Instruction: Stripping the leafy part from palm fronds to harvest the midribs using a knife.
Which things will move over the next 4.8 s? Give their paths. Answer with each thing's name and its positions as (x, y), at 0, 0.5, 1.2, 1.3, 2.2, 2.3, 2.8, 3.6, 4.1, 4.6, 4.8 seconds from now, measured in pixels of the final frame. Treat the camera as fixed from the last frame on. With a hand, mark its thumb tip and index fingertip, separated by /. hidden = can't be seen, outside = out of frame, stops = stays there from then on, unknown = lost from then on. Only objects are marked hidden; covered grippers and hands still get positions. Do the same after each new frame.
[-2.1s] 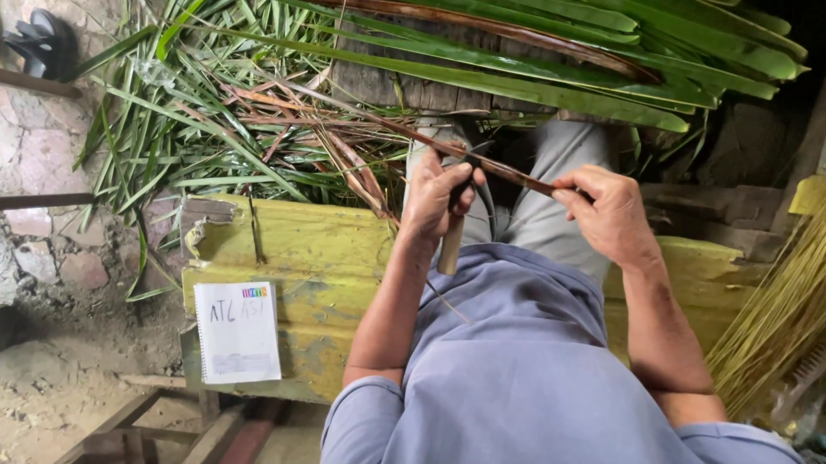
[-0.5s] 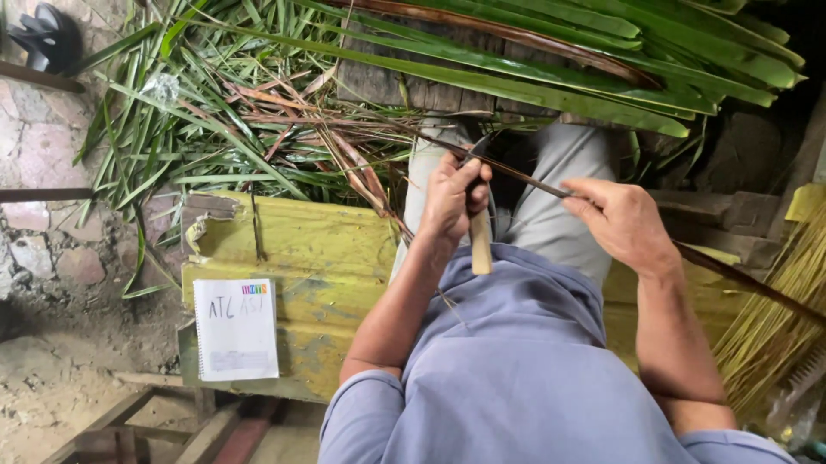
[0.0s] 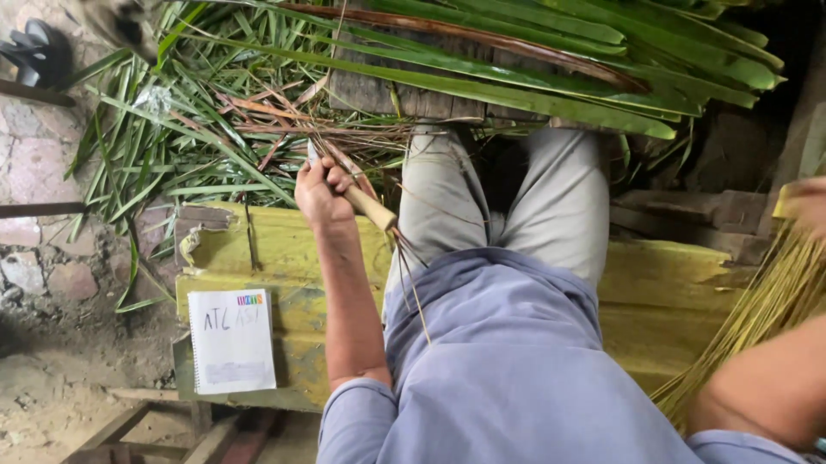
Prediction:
knife with wooden handle: (351, 192) (364, 191) (344, 192) (348, 194) (455, 214) (454, 214) (455, 216) (455, 222) (441, 213) (389, 186) (396, 196)
brown palm leaflet with midrib: hidden hidden (439, 136) (434, 136) (466, 152) (465, 153) (470, 154) (477, 154) (539, 196) (534, 208) (534, 172)
left hand: (322, 157)/(316, 157) (330, 150)/(326, 153) (309, 160)/(305, 161) (312, 160)/(306, 162) (461, 169)/(461, 149) (461, 169)/(462, 148) (463, 175)/(465, 153) (460, 175)/(446, 145) (446, 165)/(421, 137) (376, 141)/(349, 120) (380, 144)/(341, 119)

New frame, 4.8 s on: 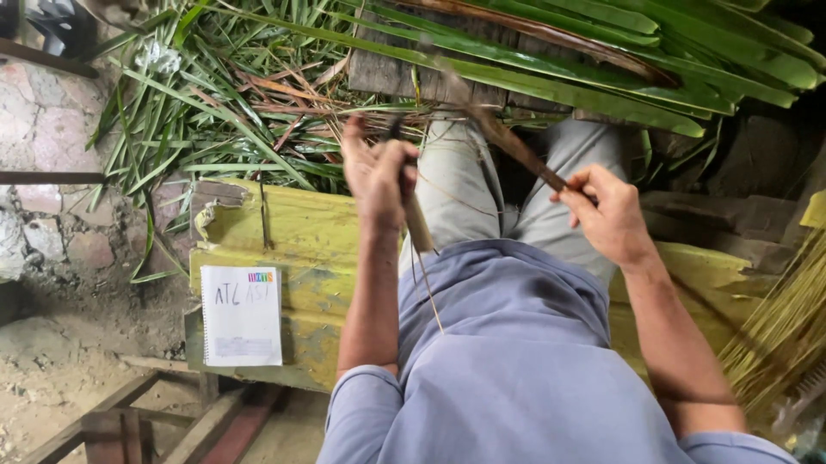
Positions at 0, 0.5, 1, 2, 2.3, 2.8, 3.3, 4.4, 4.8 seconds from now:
knife with wooden handle: (408, 193) (474, 221) (406, 184) (338, 182) (427, 207) (477, 235) (476, 234) (438, 214) (470, 225)
brown palm leaflet with midrib: (549, 178) (537, 174) (535, 216) (584, 140) (566, 159) (523, 168) (519, 177) (536, 205) (523, 188)
left hand: (396, 140)/(358, 114) (488, 181)/(456, 133) (391, 144)/(355, 119) (290, 144)/(307, 147) (402, 161)/(395, 146) (489, 183)/(492, 159) (490, 180)/(495, 162) (439, 152)/(436, 135) (471, 164)/(466, 149)
right hand: (557, 196)/(558, 193) (537, 185)/(542, 178) (564, 235)/(561, 230) (606, 170)/(606, 156) (579, 178)/(570, 161) (541, 183)/(537, 179) (526, 185)/(521, 186) (541, 212)/(531, 209) (531, 197)/(524, 185)

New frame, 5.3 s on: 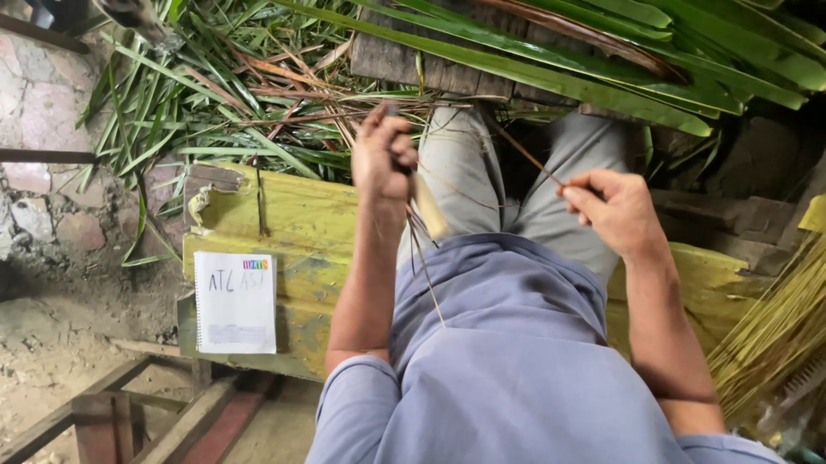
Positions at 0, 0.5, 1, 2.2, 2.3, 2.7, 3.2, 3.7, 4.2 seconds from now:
knife with wooden handle: (414, 178) (481, 220) (493, 229) (388, 167) (418, 190) (486, 223) (429, 180) (491, 221) (437, 182)
brown palm leaflet with midrib: (555, 180) (532, 165) (536, 163) (551, 188) (544, 177) (531, 172) (545, 179) (537, 175) (539, 184)
left hand: (398, 121)/(391, 104) (500, 163)/(504, 142) (517, 174)/(523, 154) (358, 115)/(347, 96) (407, 127)/(399, 105) (503, 167)/(506, 145) (418, 125)/(414, 105) (506, 164)/(507, 144) (423, 126)/(418, 106)
right hand: (569, 195)/(562, 187) (552, 168)/(547, 175) (541, 173)/(544, 169) (561, 197)/(563, 191) (555, 189)/(556, 184) (543, 185)/(544, 180) (558, 193)/(557, 189) (556, 183)/(550, 182) (553, 195)/(550, 190)

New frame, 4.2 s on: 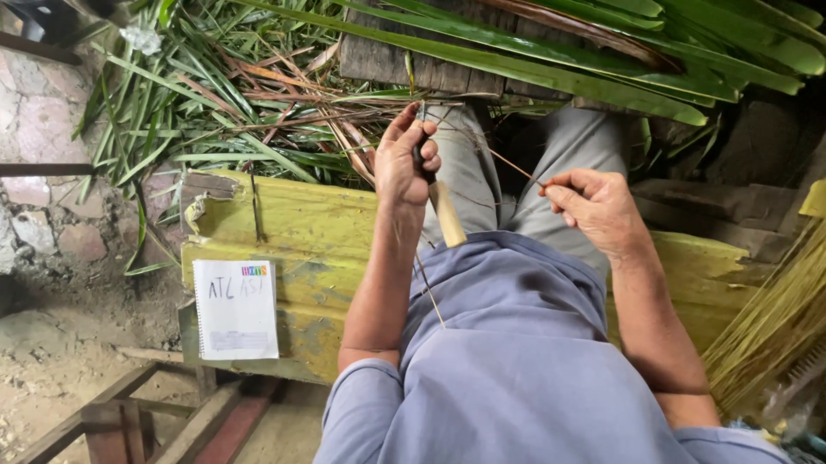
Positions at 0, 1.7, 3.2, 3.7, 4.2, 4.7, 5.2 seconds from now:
knife with wooden handle: (432, 180) (446, 201) (489, 228) (494, 229) (468, 210) (411, 185) (484, 226)
brown palm leaflet with midrib: (534, 179) hidden (518, 156) (531, 162) (528, 169) (545, 166) (520, 162)
left hand: (416, 124)/(411, 105) (440, 132)/(439, 113) (507, 174)/(511, 156) (515, 172)/(519, 155) (482, 150)/(480, 128) (412, 121)/(402, 107) (500, 173)/(502, 149)
right hand: (549, 191)/(546, 186) outside/(818, 101) (539, 176)/(532, 173) (546, 173)/(541, 170) (548, 186)/(542, 185) (569, 189)/(563, 186) (534, 178)/(531, 169)

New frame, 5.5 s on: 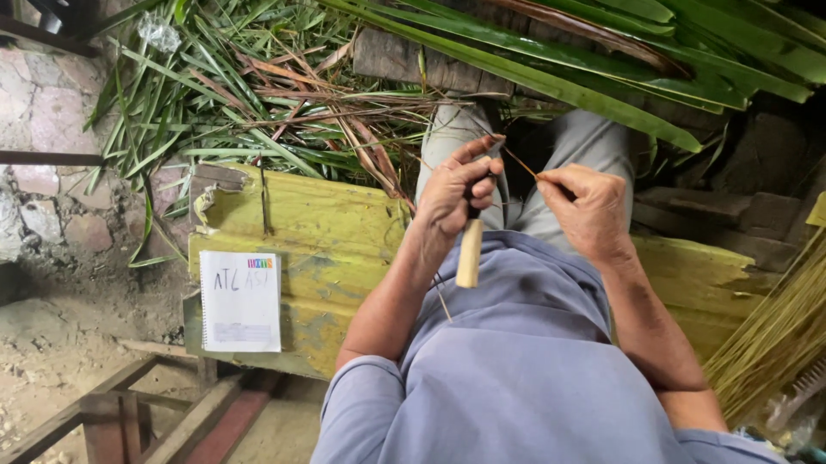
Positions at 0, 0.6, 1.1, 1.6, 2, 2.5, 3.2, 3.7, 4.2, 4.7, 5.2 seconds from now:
knife with wooden handle: (474, 214) (442, 193) (422, 178) (491, 234) (448, 194) (443, 189) (443, 191) (497, 231) (475, 217) (461, 207) (381, 161)
brown palm leaflet with midrib: (527, 169) (547, 192) (568, 193) (544, 179) (551, 193) (572, 197) (541, 187) (538, 172) (538, 180) (547, 193) (581, 215)
left hand: (488, 162)/(491, 137) (449, 132)/(450, 109) (415, 112)/(417, 96) (512, 181)/(516, 158) (453, 136)/(453, 119) (439, 124)/(440, 107) (443, 129)/(440, 109) (514, 175)/(517, 152) (487, 157)/(490, 135) (470, 143)/(470, 124) (360, 92)/(359, 78)
right hand: (542, 186)/(538, 179) (564, 211)/(559, 206) (594, 215)/(592, 206) (562, 197)/(557, 191) (580, 216)/(572, 205) (612, 236)/(606, 208) (568, 207)/(559, 198) (549, 188)/(547, 179) (551, 198)/(545, 195) (558, 209)/(555, 203) (604, 234)/(601, 219)

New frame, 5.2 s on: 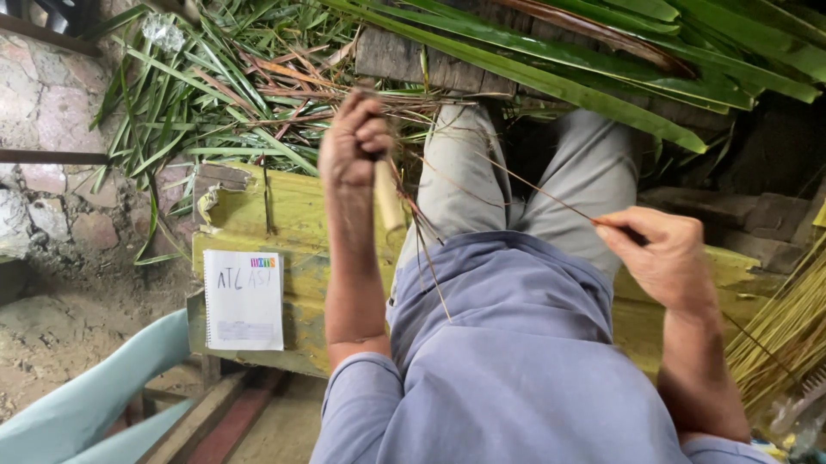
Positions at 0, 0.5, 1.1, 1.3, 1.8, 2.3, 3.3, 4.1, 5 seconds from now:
knife with wooden handle: (381, 161) (489, 232) (414, 175) (397, 167) (391, 164) (381, 161) (455, 201) (405, 183) (271, 203)
brown palm leaflet with midrib: (581, 214) (541, 173) (577, 210) (592, 220) (593, 229) (601, 236) (562, 199) (617, 208) (691, 145)
left hand: (359, 93)/(358, 78) (506, 178)/(515, 155) (399, 113)/(399, 98) (375, 116)/(371, 102) (366, 109)/(366, 96) (356, 103)/(357, 88) (459, 143)/(460, 123) (392, 116)/(386, 100) (242, 175)/(253, 169)
right hand: (604, 234)/(600, 219) (554, 186)/(551, 179) (595, 229)/(592, 218) (612, 236)/(609, 229) (616, 244)/(608, 236) (628, 254)/(618, 243) (582, 214)/(575, 213) (637, 226)/(631, 218) (689, 155)/(685, 149)

